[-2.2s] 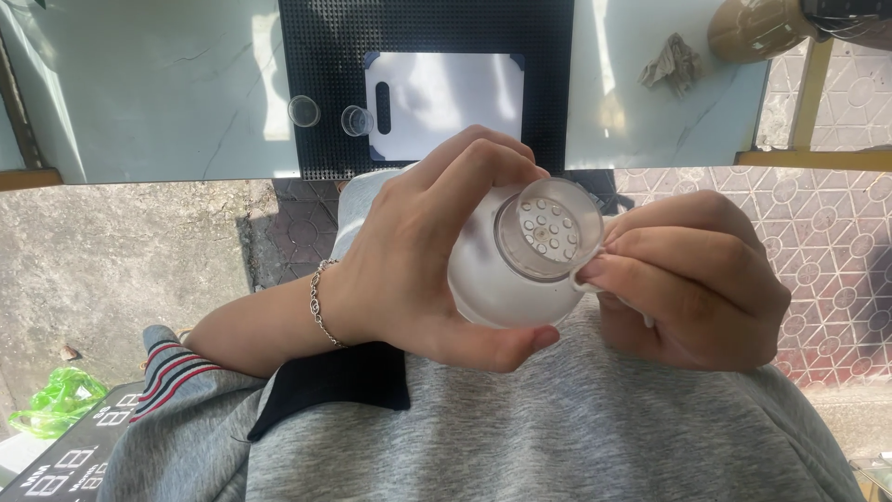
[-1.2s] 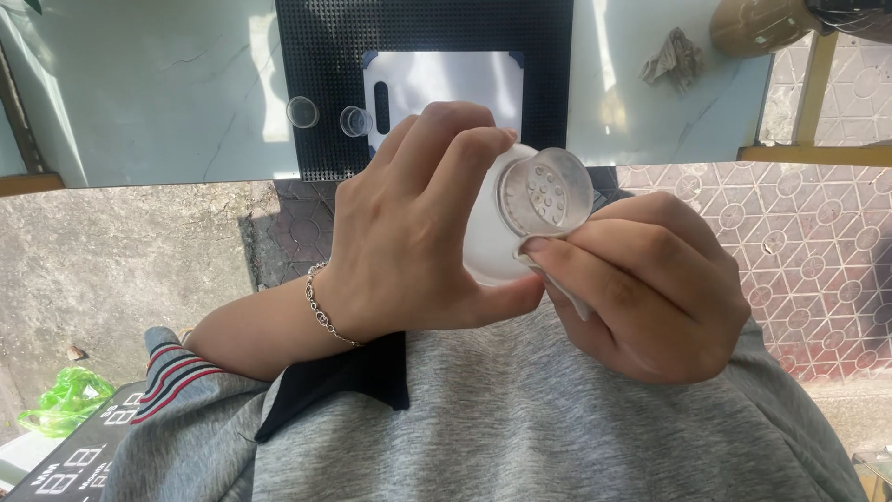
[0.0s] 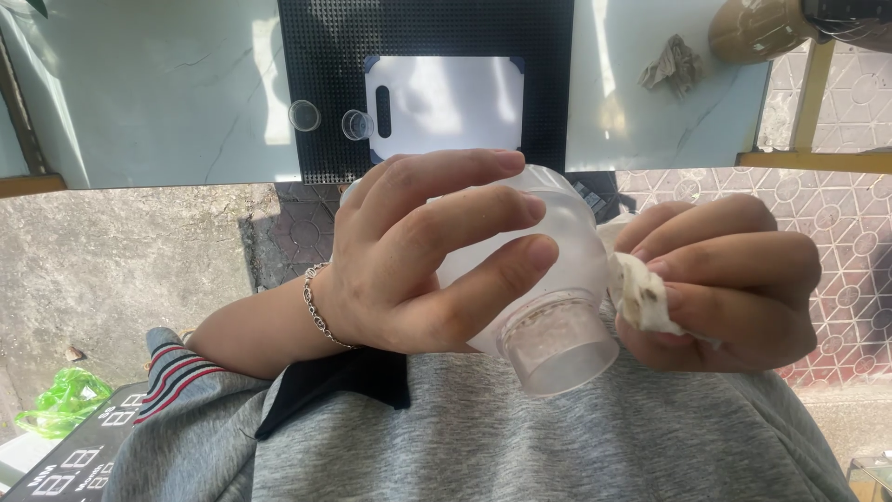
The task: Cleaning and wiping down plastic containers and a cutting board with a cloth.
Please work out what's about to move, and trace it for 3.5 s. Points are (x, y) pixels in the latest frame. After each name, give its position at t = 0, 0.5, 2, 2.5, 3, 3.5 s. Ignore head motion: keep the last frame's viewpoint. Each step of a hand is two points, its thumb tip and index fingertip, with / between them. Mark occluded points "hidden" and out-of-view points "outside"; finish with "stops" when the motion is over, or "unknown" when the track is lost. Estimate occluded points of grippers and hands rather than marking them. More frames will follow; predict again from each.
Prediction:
clear plastic shaker lid with strainer: (537, 276) (493, 187) (521, 93) (466, 104) (382, 80) (306, 82)
white wiping cloth: (641, 296) (539, 248) (580, 124) (481, 234) (379, 174) (407, 176)
left hand: (559, 281)/(549, 249) (541, 261)/(473, 110) (408, 67)/(547, 91) (355, 58)/(509, 98) (277, 61)/(417, 80) (245, 92)/(310, 59)
right hand: (601, 331)/(672, 304) (529, 269)/(548, 254) (567, 166)/(584, 127) (484, 207)/(487, 187) (396, 203)/(368, 183) (423, 164)/(397, 144)

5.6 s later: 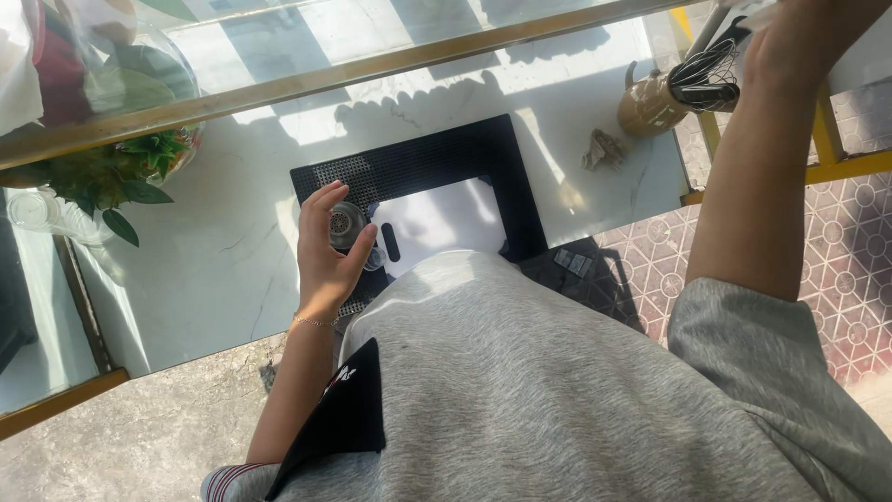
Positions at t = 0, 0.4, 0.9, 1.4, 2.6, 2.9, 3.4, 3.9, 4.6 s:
clear plastic shaker lid with strainer: hidden (443, 278) (441, 287) (426, 273) (438, 294) (428, 275) (439, 277) (436, 256) (443, 270)
white wiping cloth: hidden (482, 274) (459, 296) (469, 297) (432, 266) (444, 243) (481, 256) (469, 255) (468, 260)
left hand: (370, 226)/(340, 189) (484, 321)/(455, 199) (481, 305)/(441, 221) (468, 293)/(427, 212) (412, 325)/(410, 211) (447, 364)/(386, 213) (470, 309)/(414, 211) (451, 275)/(419, 209) (461, 293)/(428, 211)

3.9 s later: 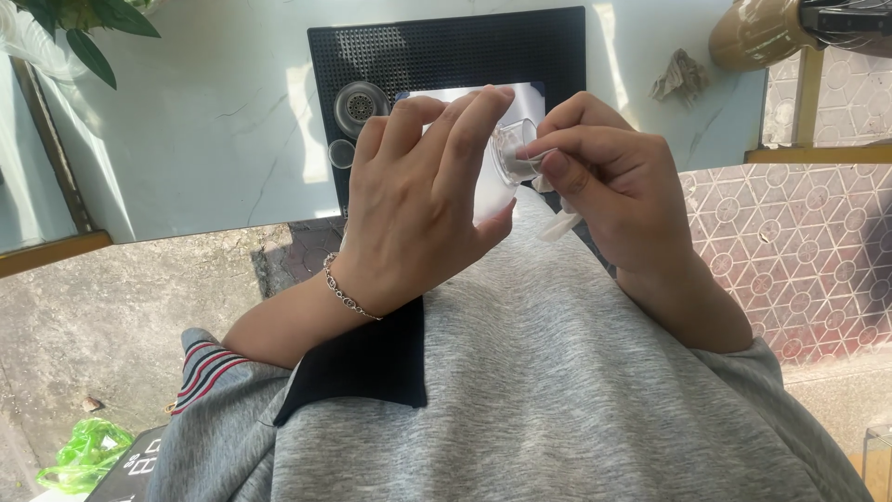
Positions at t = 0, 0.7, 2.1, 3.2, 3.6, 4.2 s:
clear plastic shaker lid with strainer: (495, 167) (499, 187) (500, 175) (503, 185) (503, 187) (515, 218)
white wiping cloth: (537, 174) (532, 179) (544, 184) (556, 184) (541, 184) (564, 183)
left hand: (503, 193)/(494, 97) (510, 218)/(503, 102) (511, 198)/(492, 104) (519, 215)/(499, 101) (522, 220)/(491, 97) (528, 268)/(501, 128)
right hand: (539, 167)/(523, 166) (539, 169)/(527, 180) (542, 159)/(524, 157) (546, 156)/(542, 171) (546, 163)/(530, 167) (586, 166)/(571, 176)

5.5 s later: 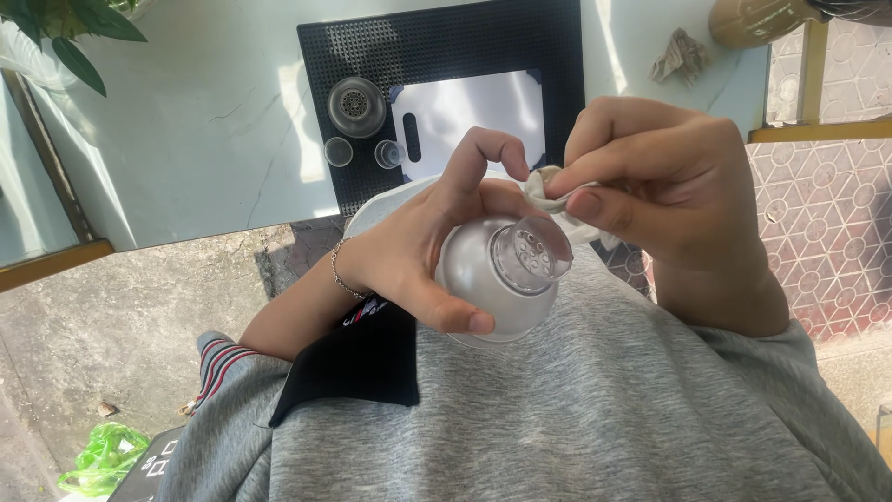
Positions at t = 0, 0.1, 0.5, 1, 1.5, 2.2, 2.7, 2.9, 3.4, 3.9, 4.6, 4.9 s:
clear plastic shaker lid with strainer: (502, 275) (502, 269) (510, 255) (509, 257) (510, 173) (525, 243) (484, 169) (501, 154) (481, 141) (515, 163) (494, 104) (509, 126)
white wiping cloth: (560, 198) (555, 206) (564, 226) (542, 219) (572, 190) (585, 235) (629, 187) (687, 189) (550, 132) (588, 139) (652, 173) (600, 108)
left hand: (486, 317)/(515, 172) (490, 315)/(514, 168) (508, 309)/(514, 161) (506, 303)/(509, 145) (508, 247)/(463, 75) (520, 272)/(518, 220) (522, 212)/(477, 159) (530, 267)/(471, 84) (514, 213)/(492, 92) (412, 109)/(525, 105) (393, 72)/(532, 83) (482, 108)/(540, 101)
right hand: (584, 201)/(569, 183) (575, 206)/(554, 189) (552, 237)/(538, 210) (535, 233)/(535, 208) (559, 178)/(575, 167) (569, 210)/(562, 197) (639, 167)/(616, 157) (687, 184)/(681, 159) (521, 229)/(499, 178) (525, 188)/(556, 170) (626, 171)/(658, 149) (521, 147)/(523, 125)

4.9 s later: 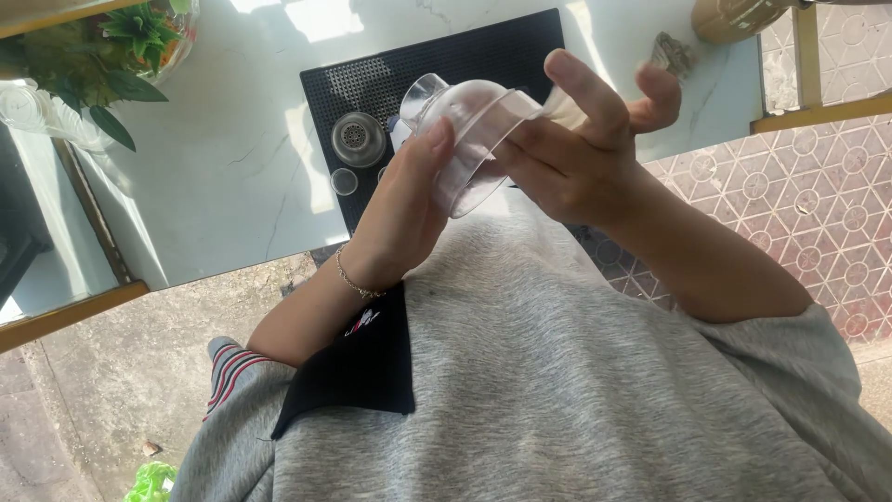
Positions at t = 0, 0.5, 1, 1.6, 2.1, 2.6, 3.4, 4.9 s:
clear plastic shaker lid with strainer: (467, 139) (455, 109) (485, 115) (487, 127) (483, 117) (474, 116) (472, 124) (467, 126)
white wiping cloth: (555, 112) (495, 138) (520, 121) (528, 126) (535, 96) (532, 104) (531, 105) (514, 104)
left hand: (430, 127)/(501, 113) (394, 100)/(475, 84) (445, 89)/(512, 102) (452, 90)/(504, 134) (452, 89)/(502, 128) (445, 92)/(493, 120) (456, 99)/(494, 114) (438, 92)/(488, 121)
right hand: (486, 158)/(485, 137) (481, 207)/(448, 169) (512, 166)/(493, 136) (519, 157)/(497, 140) (532, 131)/(500, 120) (521, 143)/(504, 125) (513, 145)/(494, 125) (510, 135)/(483, 119)

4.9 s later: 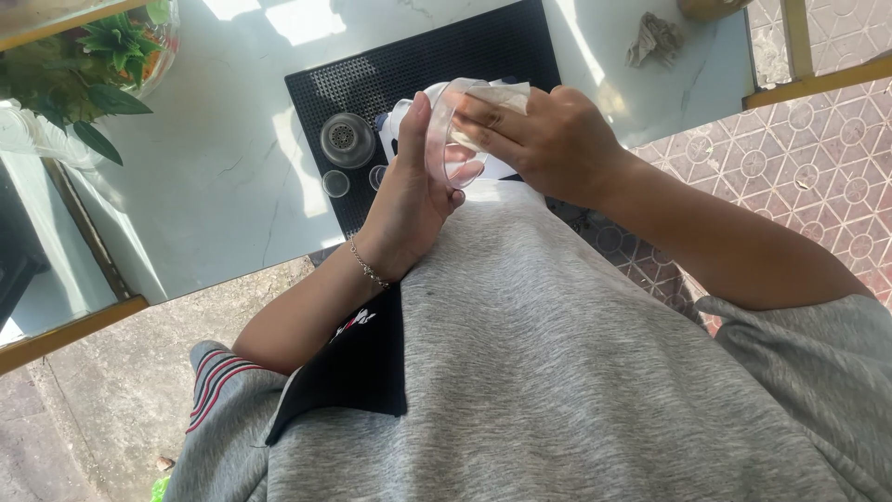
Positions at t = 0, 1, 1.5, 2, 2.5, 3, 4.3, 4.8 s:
clear plastic shaker lid with strainer: (449, 132) (450, 130) (471, 102) (451, 126) (449, 169) (447, 170) (430, 190) (388, 118)
white wiping cloth: (495, 106) (478, 142) (511, 120) (499, 162) (499, 142) (502, 154) (483, 170) (472, 142)
left hand: (415, 102)/(470, 125) (409, 103)/(473, 133) (419, 119)/(484, 125) (446, 191)/(438, 51) (416, 114)/(455, 163) (426, 107)/(456, 179) (401, 128)/(447, 195) (389, 119)/(367, 101)
right hand: (494, 137)/(465, 123) (486, 168)/(451, 144) (490, 156)/(485, 138) (481, 195)/(475, 172) (504, 187)/(472, 159) (499, 195)/(485, 174) (459, 197)/(455, 179) (478, 127)/(461, 135)

